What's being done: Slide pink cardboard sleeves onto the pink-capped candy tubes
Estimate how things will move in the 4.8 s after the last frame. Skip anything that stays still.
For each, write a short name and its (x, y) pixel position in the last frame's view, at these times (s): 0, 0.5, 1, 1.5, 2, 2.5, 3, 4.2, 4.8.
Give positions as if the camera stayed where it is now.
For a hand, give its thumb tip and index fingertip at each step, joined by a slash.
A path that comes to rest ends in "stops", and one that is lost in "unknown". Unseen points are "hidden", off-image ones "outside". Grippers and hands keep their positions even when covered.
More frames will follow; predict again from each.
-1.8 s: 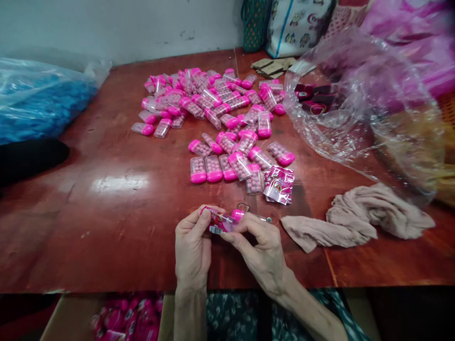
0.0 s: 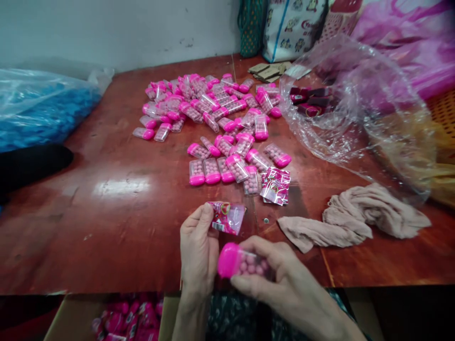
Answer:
pink printed sleeve: (227, 217) (227, 216) (226, 215) (231, 207) (223, 207) (230, 204) (242, 203) (267, 202) (256, 206)
pink-capped clear candy tube: (245, 263) (263, 226) (253, 227) (247, 228) (240, 229) (242, 229) (239, 225) (259, 223) (251, 231)
left hand: (213, 205)/(218, 207) (216, 207)/(226, 205) (226, 210)/(217, 199) (243, 218)/(244, 212) (236, 216)/(240, 210) (242, 220)/(245, 214) (239, 220)/(248, 219) (258, 228)/(259, 219) (243, 224)/(249, 216)
right hand: (237, 270)/(237, 261) (251, 231)/(249, 226) (242, 239)/(241, 216) (242, 240)/(242, 243) (243, 248)/(240, 228) (241, 242)/(237, 240) (251, 227)/(248, 222) (250, 225)/(248, 220) (251, 223)/(243, 224)

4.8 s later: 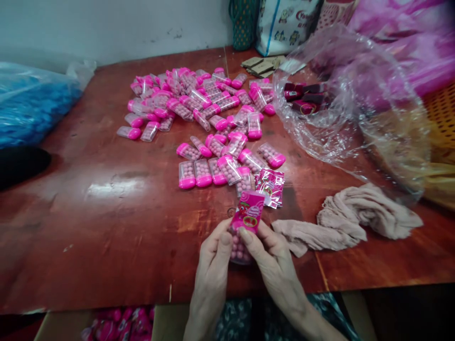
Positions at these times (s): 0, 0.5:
pink printed sleeve: (248, 212) (223, 214)
pink-capped clear candy tube: (242, 242) (232, 239)
right hand: (243, 231)/(234, 232) (238, 263)/(232, 245)

